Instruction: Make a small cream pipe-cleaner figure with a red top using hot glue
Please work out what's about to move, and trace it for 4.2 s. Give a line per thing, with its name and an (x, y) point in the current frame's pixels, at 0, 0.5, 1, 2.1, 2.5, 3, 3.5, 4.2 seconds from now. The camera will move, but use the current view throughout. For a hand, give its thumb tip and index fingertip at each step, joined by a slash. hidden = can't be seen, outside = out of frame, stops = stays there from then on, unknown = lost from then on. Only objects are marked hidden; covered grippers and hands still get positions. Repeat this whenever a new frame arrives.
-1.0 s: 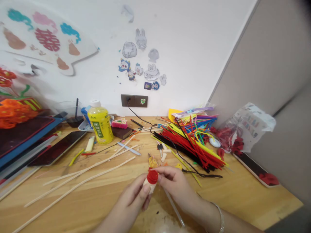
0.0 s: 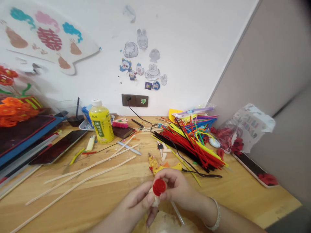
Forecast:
cream pipe-cleaner figure with red top: (157, 192) (155, 184) (152, 187) (148, 185) (143, 181) (147, 193) (148, 183) (149, 185)
left hand: (158, 195)/(160, 204) (156, 186)/(158, 196) (153, 183)/(160, 188) (147, 189)/(152, 185) (149, 181)/(151, 176) (152, 179)/(153, 191) (149, 175)/(151, 178) (152, 178)/(156, 175)
right hand: (159, 202)/(156, 185) (156, 191)/(154, 178) (153, 195)/(150, 184) (154, 189)/(147, 187) (147, 192)/(143, 182) (154, 186)/(148, 185) (154, 189)/(146, 172) (149, 196)/(143, 172)

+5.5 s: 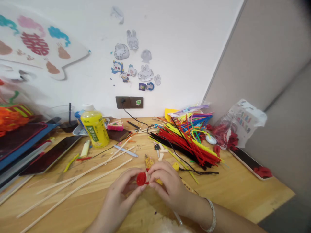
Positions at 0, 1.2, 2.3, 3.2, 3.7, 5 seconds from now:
cream pipe-cleaner figure with red top: (144, 178) (135, 171) (138, 175) (138, 174) (139, 174) (145, 180)
yellow hot glue gun: (154, 168) (157, 164) (170, 166) (171, 164) (177, 157) (149, 168)
left hand: (147, 185)/(146, 176) (132, 177)/(133, 166) (137, 180)/(138, 169) (136, 179)/(137, 168) (137, 178)/(137, 166) (142, 185)/(145, 175)
right hand: (151, 184)/(148, 186) (162, 169)/(156, 160) (183, 171)/(171, 171) (182, 168)/(173, 170) (183, 162)/(174, 163) (146, 185)/(148, 174)

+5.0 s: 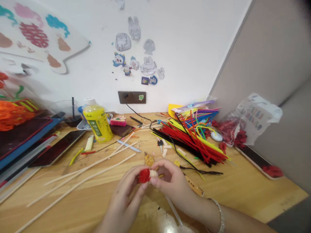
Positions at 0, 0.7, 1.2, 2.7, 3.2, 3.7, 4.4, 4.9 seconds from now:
cream pipe-cleaner figure with red top: (148, 175) (148, 176) (148, 177) (148, 180) (150, 182) (151, 184) (149, 187) (149, 187)
left hand: (146, 180)/(149, 170) (146, 182)/(149, 172) (146, 183)/(149, 172) (152, 184)/(153, 169) (154, 192)/(153, 172) (153, 195)/(154, 174) (150, 193)/(154, 174) (149, 195)/(154, 176)
right hand: (150, 181)/(151, 170) (149, 181)/(151, 171) (150, 182)/(150, 172) (158, 180)/(152, 181) (160, 178)/(154, 182) (159, 177)/(155, 182) (157, 181)/(154, 183) (158, 181)/(154, 181)

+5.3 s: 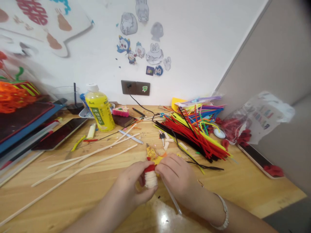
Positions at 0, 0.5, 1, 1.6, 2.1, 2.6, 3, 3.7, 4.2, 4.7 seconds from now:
cream pipe-cleaner figure with red top: (151, 176) (150, 173) (151, 175) (151, 176) (152, 176) (154, 180) (155, 182) stops
left hand: (150, 183)/(155, 167) (151, 179)/(155, 163) (151, 180)/(156, 165) (151, 181)/(158, 171) (154, 184)/(157, 167) (154, 186)/(160, 168) (155, 191)/(162, 170) (157, 195)/(162, 170) (158, 196)/(163, 172) (158, 193)/(163, 170)
right hand: (158, 170)/(157, 173) (163, 167)/(158, 170) (159, 171)/(156, 172) (158, 171)/(155, 171) (161, 169)/(158, 172) (159, 171)/(162, 168) (160, 174)/(163, 167) (160, 176)/(163, 171) (160, 176)/(164, 172) (158, 172)/(163, 174)

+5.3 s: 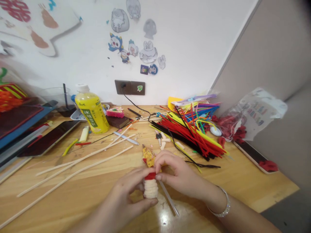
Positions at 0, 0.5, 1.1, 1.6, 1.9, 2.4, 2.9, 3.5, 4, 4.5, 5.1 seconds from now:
cream pipe-cleaner figure with red top: (151, 186) (150, 186) (150, 186) (150, 186) (150, 186) (150, 187) (150, 188) (150, 187) (146, 175) (144, 171) (147, 172)
left hand: (152, 196)/(159, 172) (152, 195)/(160, 172) (150, 195)/(159, 174) (150, 196)/(159, 173) (151, 198)/(160, 174) (151, 197)/(159, 173) (151, 199)/(159, 175) (151, 198)/(159, 174) (150, 187)/(154, 165) (149, 181)/(150, 157) (152, 174)/(151, 161)
right hand: (153, 176)/(157, 177) (152, 177)/(157, 177) (152, 176)/(158, 177) (153, 177)/(158, 178) (153, 176)/(157, 178) (153, 177)/(158, 179) (153, 177)/(157, 179) (153, 178)/(157, 180) (165, 158)/(161, 165) (171, 148)/(170, 160) (149, 173)/(145, 163)

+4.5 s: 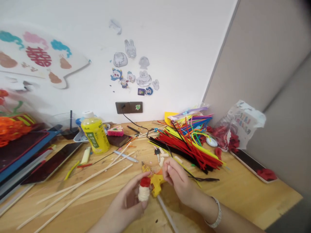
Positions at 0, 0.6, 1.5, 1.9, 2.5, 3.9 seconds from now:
cream pipe-cleaner figure with red top: (144, 190) (147, 190) (148, 196) (151, 189) (150, 191) (134, 172)
left hand: (149, 200)/(150, 175) (152, 193)/(151, 178) (155, 201)/(156, 198) (152, 193)/(156, 198) (153, 196)/(154, 196) (140, 176)/(138, 166)
right hand: (168, 164)/(168, 177) (149, 191)/(145, 181) (150, 199)/(143, 186) (153, 194)/(148, 176) (151, 198)/(146, 182) (166, 157)/(167, 162)

